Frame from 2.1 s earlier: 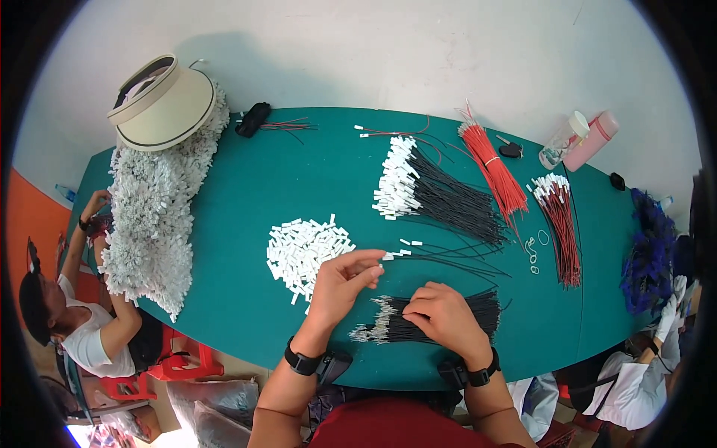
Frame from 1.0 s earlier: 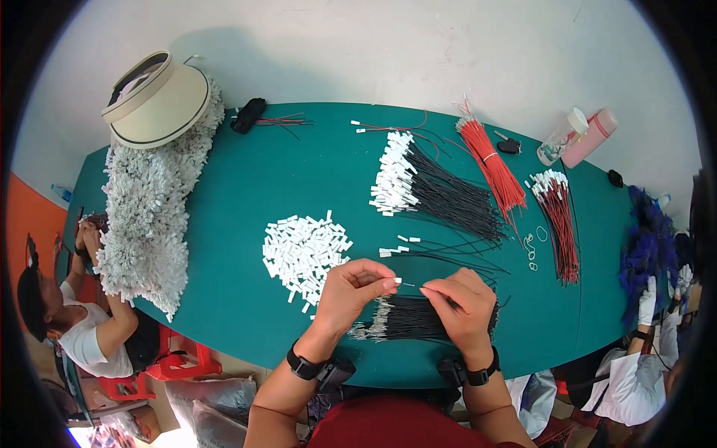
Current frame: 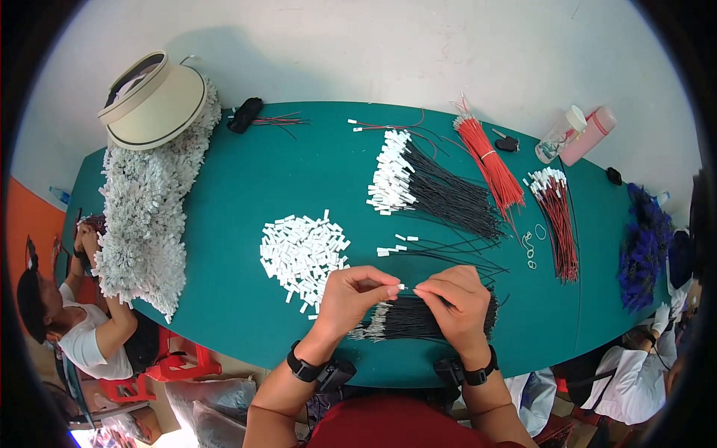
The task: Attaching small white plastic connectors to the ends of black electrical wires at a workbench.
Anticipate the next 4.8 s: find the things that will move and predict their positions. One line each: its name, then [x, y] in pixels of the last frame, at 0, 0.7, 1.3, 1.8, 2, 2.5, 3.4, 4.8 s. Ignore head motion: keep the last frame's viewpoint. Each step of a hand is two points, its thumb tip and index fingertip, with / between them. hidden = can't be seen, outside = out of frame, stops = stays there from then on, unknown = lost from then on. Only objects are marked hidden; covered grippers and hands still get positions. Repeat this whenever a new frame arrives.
small white plastic connector: [400, 287] [413, 254] stops
thin black wire: [450, 304] [460, 264] stops
small white plastic connector: hidden hidden hidden [378, 265] [383, 266] [395, 277] [396, 281] [402, 289]
thin black wire: hidden hidden hidden [443, 308] [467, 302] [450, 297] stops
left hand: [394, 289]/[394, 283] [369, 262]/[365, 250] [354, 250]/[353, 245] [371, 261]/[380, 253] [375, 263]/[382, 256] [387, 276]/[391, 270] [390, 282]/[392, 275] [396, 289]/[397, 280]
right hand: [419, 291]/[423, 289] [430, 273]/[430, 265] [402, 311]/[404, 304] [407, 309]/[405, 304] [429, 299]/[428, 294] [424, 285]/[425, 279] [421, 287]/[423, 283] [421, 289]/[423, 286]

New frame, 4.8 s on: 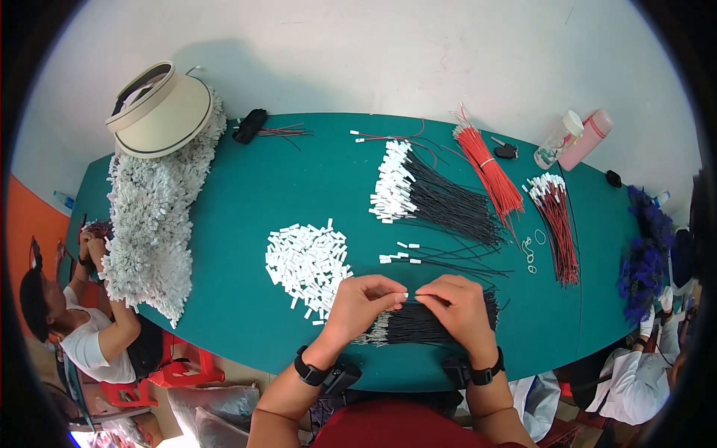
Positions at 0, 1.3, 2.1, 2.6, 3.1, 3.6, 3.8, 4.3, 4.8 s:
small white plastic connector: [404, 296] [428, 239] stops
thin black wire: [450, 306] [470, 263] hidden hidden hidden hidden hidden hidden hidden
small white plastic connector: hidden hidden [394, 273] [398, 281] [400, 285] [401, 288] [403, 290] stops
thin black wire: hidden hidden [460, 302] [455, 299] [451, 303] [449, 305] [448, 308] stops
left hand: [399, 295]/[400, 286] [351, 260]/[345, 262] [387, 274]/[394, 267] [391, 281]/[400, 274] [393, 286]/[397, 279] [394, 289]/[398, 282] stops
right hand: [423, 295]/[425, 292] [407, 311]/[409, 307] [436, 291]/[436, 286] [429, 287]/[431, 282] [425, 292]/[427, 288] [423, 293]/[425, 289] [421, 294]/[422, 291] stops

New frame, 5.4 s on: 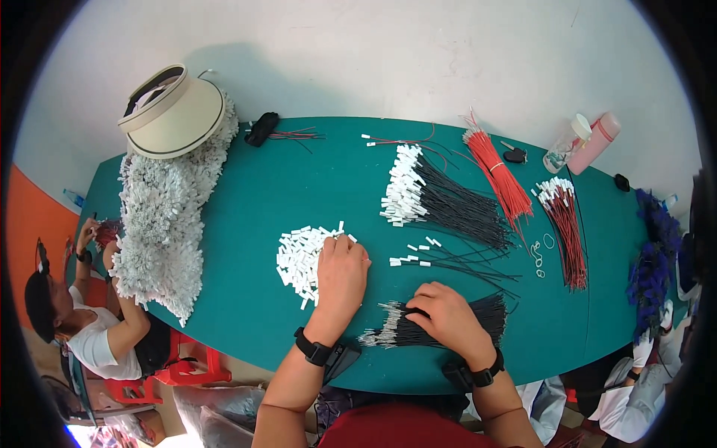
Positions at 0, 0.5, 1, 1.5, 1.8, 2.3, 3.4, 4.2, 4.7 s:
small white plastic connector: hidden [393, 275] [404, 283] [407, 286] [402, 283] [405, 287] [410, 295] [414, 299] [403, 287]
thin black wire: hidden [449, 316] [457, 303] [458, 304] [458, 305] [456, 307] [456, 310] [456, 314] [462, 303]
left hand: [362, 262]/[360, 255] [389, 271]/[394, 266] [396, 281]/[399, 277] [400, 288]/[401, 281] [401, 289]/[401, 278] [401, 292]/[402, 284] [405, 298]/[404, 292] [410, 300]/[409, 294] [399, 289]/[398, 283]
right hand: [411, 317]/[412, 308] [416, 312]/[416, 309] [431, 293]/[432, 288] [433, 293]/[435, 289] [433, 293]/[435, 289] [432, 294]/[433, 291] [427, 297]/[429, 295] [423, 300]/[424, 298] [435, 294]/[435, 289]

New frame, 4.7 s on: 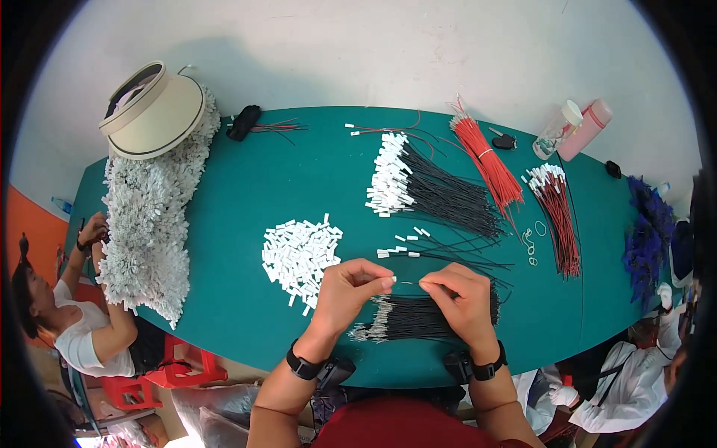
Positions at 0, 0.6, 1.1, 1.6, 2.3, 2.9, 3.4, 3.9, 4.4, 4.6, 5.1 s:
small white plastic connector: [392, 279] [397, 282] [397, 285] [401, 292] [395, 284] [399, 243] stops
thin black wire: [454, 295] [447, 302] [445, 303] [445, 309] [448, 304] hidden hidden hidden hidden hidden hidden
thin black wire: hidden hidden hidden hidden hidden hidden [439, 310] [441, 309] [458, 294] [452, 295] [452, 296]
left hand: [388, 281]/[387, 275] [393, 286]/[392, 280] [393, 286]/[393, 281] [399, 293]/[399, 288] [390, 282]/[392, 275] [342, 276]/[343, 266] [347, 280]/[346, 270] [352, 277]/[350, 269] [386, 275]/[395, 261] [390, 282]/[400, 274] [388, 280]/[389, 276]
right hand: [425, 285]/[425, 281] [418, 287]/[418, 284] [417, 288]/[418, 286] [411, 291]/[413, 289] [421, 291]/[421, 285] [406, 311]/[408, 304] [404, 305]/[403, 303] [409, 308]/[405, 305] [430, 284]/[432, 278] [425, 286]/[428, 280] [425, 287]/[427, 281]

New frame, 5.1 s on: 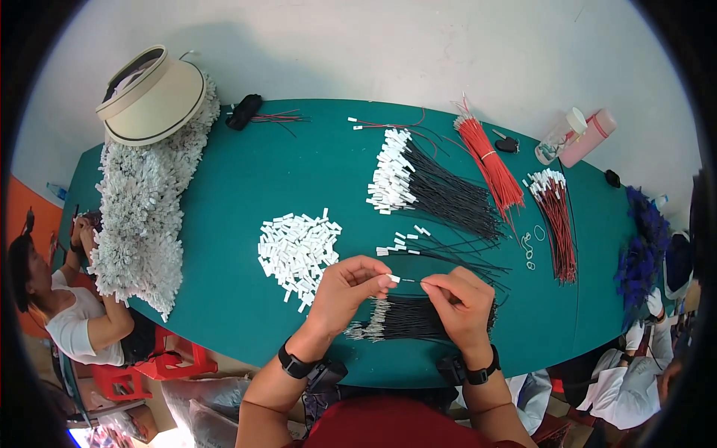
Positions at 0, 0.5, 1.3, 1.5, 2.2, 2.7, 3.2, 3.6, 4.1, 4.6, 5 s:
small white plastic connector: [393, 278] [394, 278] [401, 287] [401, 287] [413, 236] stops
left hand: [387, 278]/[388, 274] [388, 279]/[391, 274] [395, 289]/[397, 283] [395, 289]/[398, 283] [346, 271]/[348, 263] [354, 273]/[355, 264] [378, 270]/[382, 267] [381, 273]/[384, 274] stops
right hand: [424, 287]/[427, 281] [427, 286]/[428, 281] [418, 290]/[420, 286] [416, 291]/[417, 288] [413, 294]/[414, 290] [406, 295]/[409, 292] [413, 293]/[418, 288] [420, 287]/[422, 283] stops

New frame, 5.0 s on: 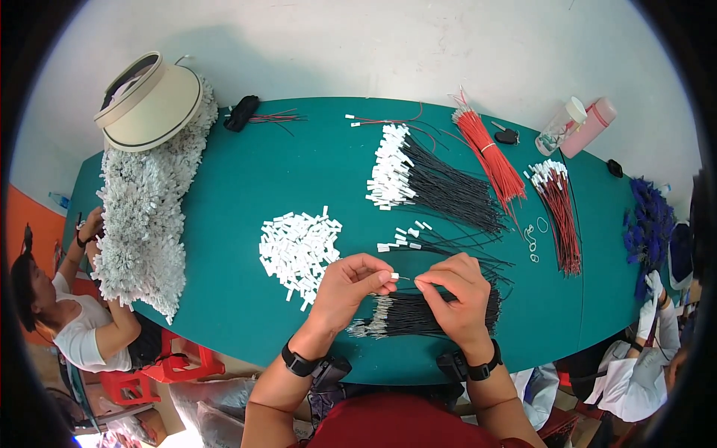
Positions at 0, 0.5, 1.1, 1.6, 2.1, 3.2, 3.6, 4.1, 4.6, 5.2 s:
small white plastic connector: [394, 276] [396, 279] [398, 280] [402, 284] [416, 246] stops
thin black wire: [446, 292] [445, 293] [446, 294] [447, 296] [462, 260] hidden hidden hidden hidden hidden
left hand: [386, 272]/[390, 271] [390, 279]/[391, 275] [394, 281]/[392, 278] [398, 284]/[396, 281] [368, 263]/[366, 256] [371, 258]/[371, 259] [372, 257]/[375, 255] [383, 267]/[391, 259] [387, 272]/[393, 270] [381, 266]/[388, 261]
right hand: [419, 283]/[423, 280] [416, 285]/[419, 282] [415, 284]/[418, 281] [414, 285]/[417, 282] [435, 267]/[436, 260] [416, 288]/[419, 286] [417, 289]/[413, 284] [422, 279]/[422, 273] stops

